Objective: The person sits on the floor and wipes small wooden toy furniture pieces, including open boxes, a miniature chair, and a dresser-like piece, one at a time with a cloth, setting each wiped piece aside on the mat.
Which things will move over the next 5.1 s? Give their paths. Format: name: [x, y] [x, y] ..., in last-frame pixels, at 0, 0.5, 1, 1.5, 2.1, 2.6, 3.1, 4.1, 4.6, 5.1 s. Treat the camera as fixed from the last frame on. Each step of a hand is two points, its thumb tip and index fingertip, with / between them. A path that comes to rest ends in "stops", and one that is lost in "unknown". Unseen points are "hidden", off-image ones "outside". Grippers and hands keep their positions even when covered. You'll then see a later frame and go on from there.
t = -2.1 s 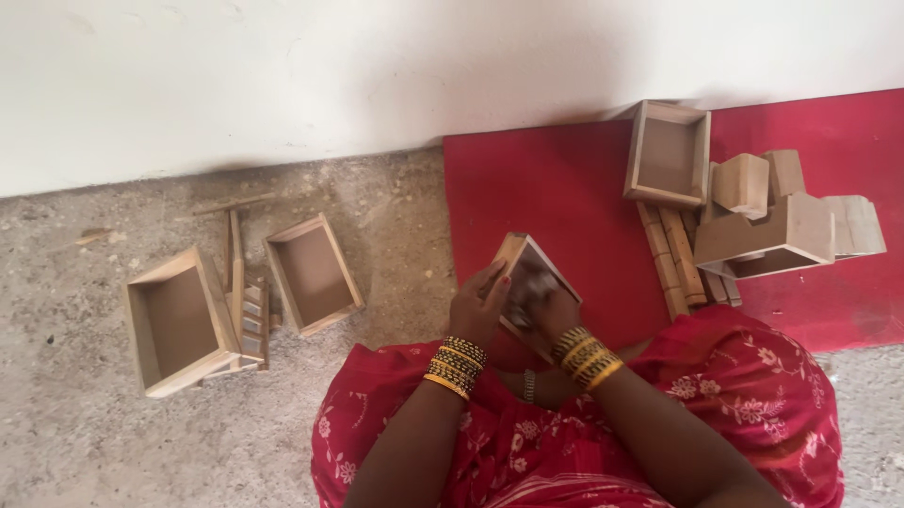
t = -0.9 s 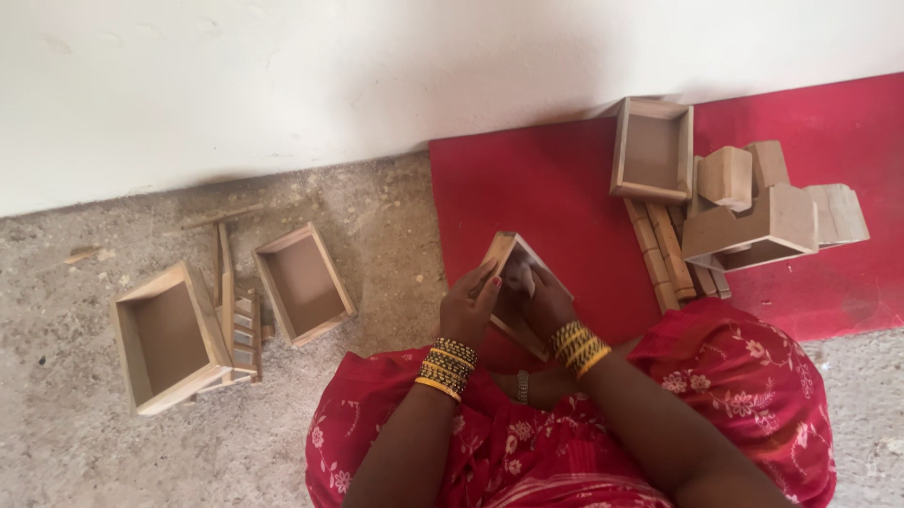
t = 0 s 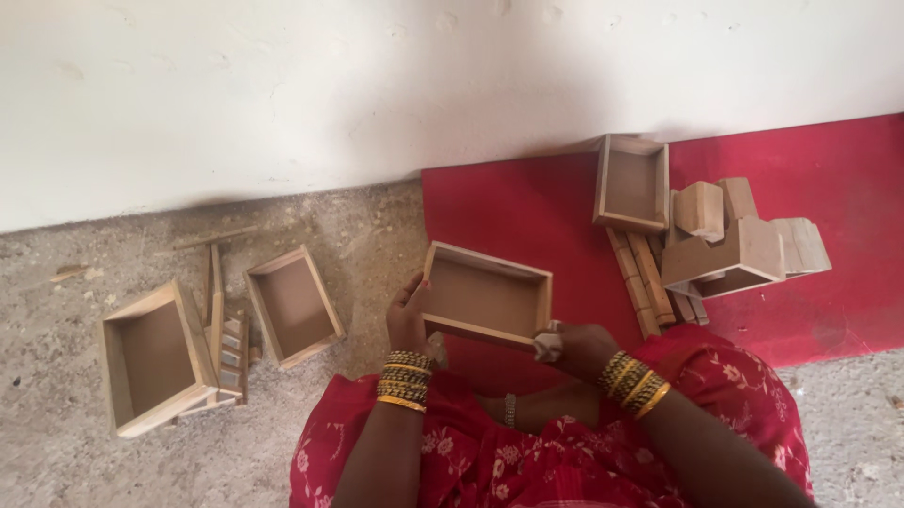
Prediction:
shallow open wooden box: [486, 296] [607, 190] [630, 173] stops
shallow open wooden box: [294, 306] [294, 306] [294, 306] [296, 300] [485, 314] [484, 322] [482, 321] [515, 305] [520, 329] [493, 318]
pale wiping cloth: [548, 343] [614, 247] [598, 251] [565, 295] [564, 277] [520, 279] [530, 284] [485, 302] [581, 289] [571, 301]
left hand: [424, 283]/[422, 269] [428, 294]/[429, 288] [399, 285]/[361, 265] [344, 302]/[329, 304] [414, 295]/[427, 295] [433, 305]/[454, 310] [431, 305]/[451, 307] [443, 307]/[463, 342] [442, 310]/[454, 323] [466, 315]/[445, 263]
right hand: [532, 354]/[535, 343] [597, 252]/[603, 252] [587, 245]/[586, 246] [552, 311]/[573, 286] [544, 277]/[545, 271] [497, 279]/[503, 277] [512, 281]/[512, 282] [479, 308]/[477, 306] [587, 273]/[565, 280] [561, 287]/[559, 284]

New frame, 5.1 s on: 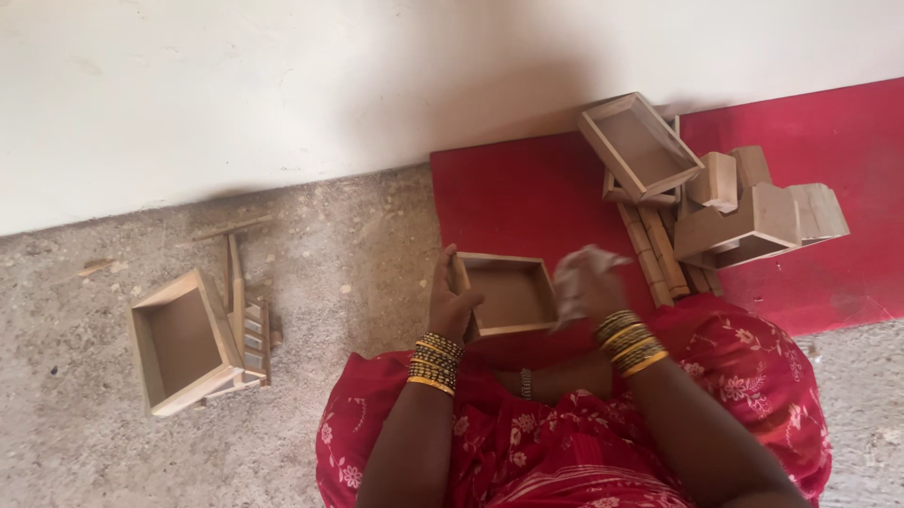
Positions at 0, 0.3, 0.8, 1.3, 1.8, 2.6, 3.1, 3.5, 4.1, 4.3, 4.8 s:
shallow open wooden box: [506, 294] [513, 303] [519, 306] [520, 309] [517, 310] [522, 312] [519, 313] [518, 318] [517, 318] [521, 312] [489, 284]
pale wiping cloth: [582, 279] [495, 305] [507, 295] [512, 288] [527, 289] [514, 326] [532, 322] [501, 262] [511, 270] [559, 276] [535, 314]
left hand: [479, 296]/[456, 245] [490, 283]/[475, 253] [493, 288]/[482, 259] [496, 288]/[486, 260] [492, 285]/[485, 260] [501, 289]/[494, 261] [499, 290]/[490, 262] [496, 303]/[486, 262] [491, 301]/[475, 266] [494, 299]/[481, 263] [454, 278]/[431, 256]
right hand: [572, 265]/[569, 262] [491, 313]/[486, 300] [494, 316]/[486, 303] [507, 291]/[508, 284] [515, 307]/[517, 300] [511, 336]/[504, 323] [522, 311]/[517, 307] [502, 288]/[502, 275] [502, 298]/[496, 275] [540, 286]/[544, 266] [545, 299]/[539, 314]

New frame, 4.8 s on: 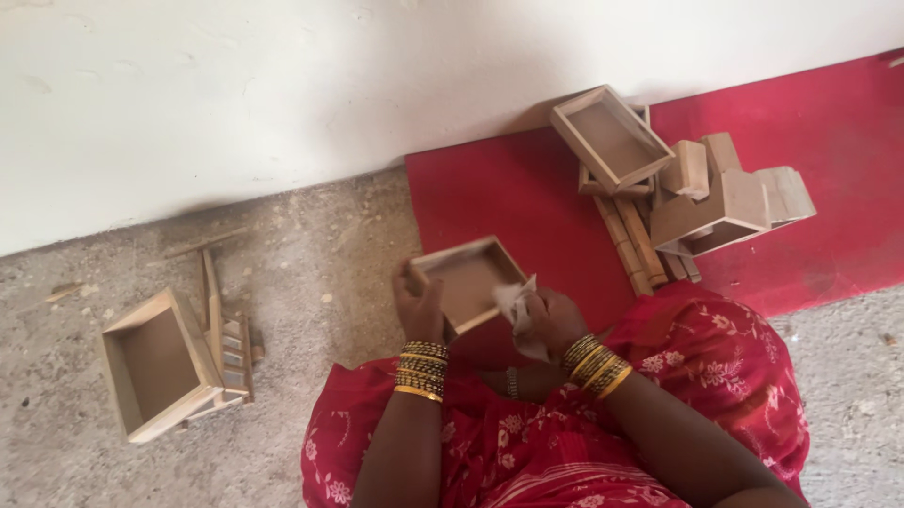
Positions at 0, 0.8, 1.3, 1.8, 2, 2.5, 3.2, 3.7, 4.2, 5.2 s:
shallow open wooden box: [470, 284] [512, 268] [609, 159] [614, 130] stops
shallow open wooden box: [161, 364] [161, 364] [161, 364] [161, 364] [161, 364] [152, 358] [465, 253] [499, 285] [498, 296] [486, 256]
pale wiping cloth: [520, 310] [577, 336] [598, 255] [592, 222] [578, 242] [541, 283] [563, 287] [539, 260] [541, 251] [476, 324]
left hand: [436, 280]/[411, 259] [443, 264]/[431, 244] [414, 276]/[404, 266] [282, 281]/[246, 286] [215, 332]/[152, 364] [200, 358]/[189, 370] [386, 270]/[409, 281] [465, 273]/[464, 299] [446, 279]/[461, 302] [421, 280]/[438, 274]
right hand: [528, 295]/[523, 311] [590, 259]/[568, 276] [644, 205]/[644, 195] [618, 191]/[617, 184] [590, 216]/[587, 207] [533, 303]/[525, 267] [546, 266]/[550, 264] [524, 261]/[512, 256] [531, 255]/[522, 247] [456, 349]/[448, 337]

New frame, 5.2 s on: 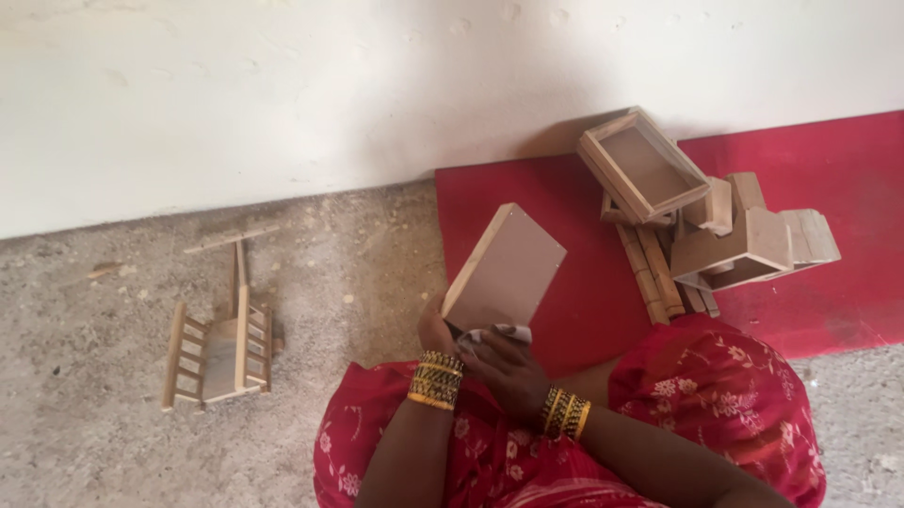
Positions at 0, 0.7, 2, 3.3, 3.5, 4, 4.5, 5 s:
shallow open wooden box: [506, 274] [519, 265] [508, 316] [511, 308] [515, 308] [513, 307] [510, 313] [514, 319]
pale wiping cloth: [492, 339] [464, 319] [533, 305] [514, 303] [506, 320] [514, 340] [516, 303] [514, 245]
left hand: [441, 292]/[457, 287] [451, 292]/[475, 289] [491, 313]/[477, 275] [500, 311]/[489, 280] [498, 310]/[491, 281] stops
right hand: [470, 361]/[463, 349] [468, 337]/[467, 302] [552, 287]/[544, 290] [518, 302]/[515, 300] [489, 313]/[488, 308] [507, 352]/[506, 343] [524, 313]/[519, 305] [519, 275]/[517, 254]

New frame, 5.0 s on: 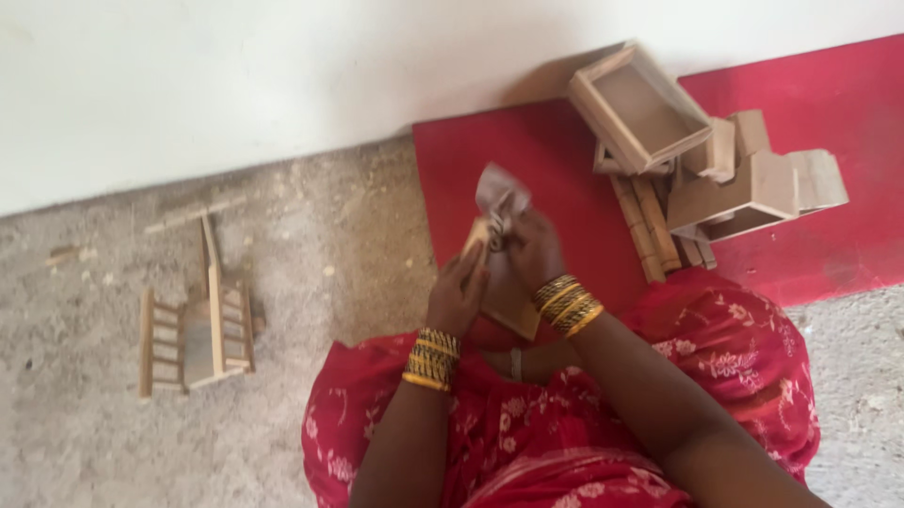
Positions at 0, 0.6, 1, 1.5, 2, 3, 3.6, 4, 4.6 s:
shallow open wooden box: [503, 279] [499, 271] [505, 268] [488, 236] [559, 203] [507, 171] [507, 165] [612, 104] [624, 109]
pale wiping cloth: [500, 202] [497, 251] [502, 291] [585, 276] [627, 266] [601, 173] [541, 233] [618, 203] [546, 247]
left hand: [481, 269]/[473, 240] [474, 261]/[467, 238] [475, 258]/[462, 235] [442, 239]/[425, 215] [434, 234]/[444, 218] [449, 248]/[446, 241] [461, 258]/[448, 250] [468, 263]/[457, 254] [470, 253]/[455, 241]
right hand: [507, 234]/[504, 212] [499, 275]/[502, 271] [505, 318]/[502, 308] [577, 264]/[581, 255] [618, 232]/[616, 244] [584, 185]/[618, 134] [533, 241]/[534, 211] [618, 176]/[626, 166] [547, 284]/[532, 254]

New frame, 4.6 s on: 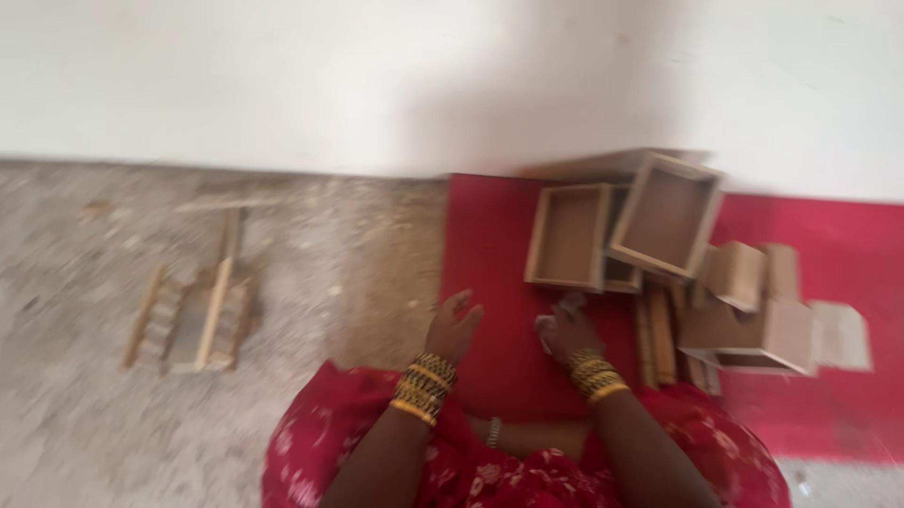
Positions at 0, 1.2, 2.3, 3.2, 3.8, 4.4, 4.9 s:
pale wiping cloth: [555, 319] [555, 321] [470, 314] [519, 309] [490, 358] [479, 372] [619, 335]
miniature wooden cart with railings and T-shaped pole: [194, 322] [353, 277] [479, 321] [510, 351] [516, 339] [516, 343] [503, 332]
left hand: [480, 307]/[468, 291] [375, 272]/[363, 269] [453, 315]/[476, 313] [475, 325]/[464, 303] [471, 313]/[467, 299] [439, 296]/[451, 311] [543, 381]/[509, 323]
right hand: [548, 356]/[540, 322] [543, 354]/[549, 301] [457, 323]/[456, 312] [525, 320]/[527, 295] [489, 399]/[490, 374] [476, 419]/[449, 383] [630, 341]/[634, 327]

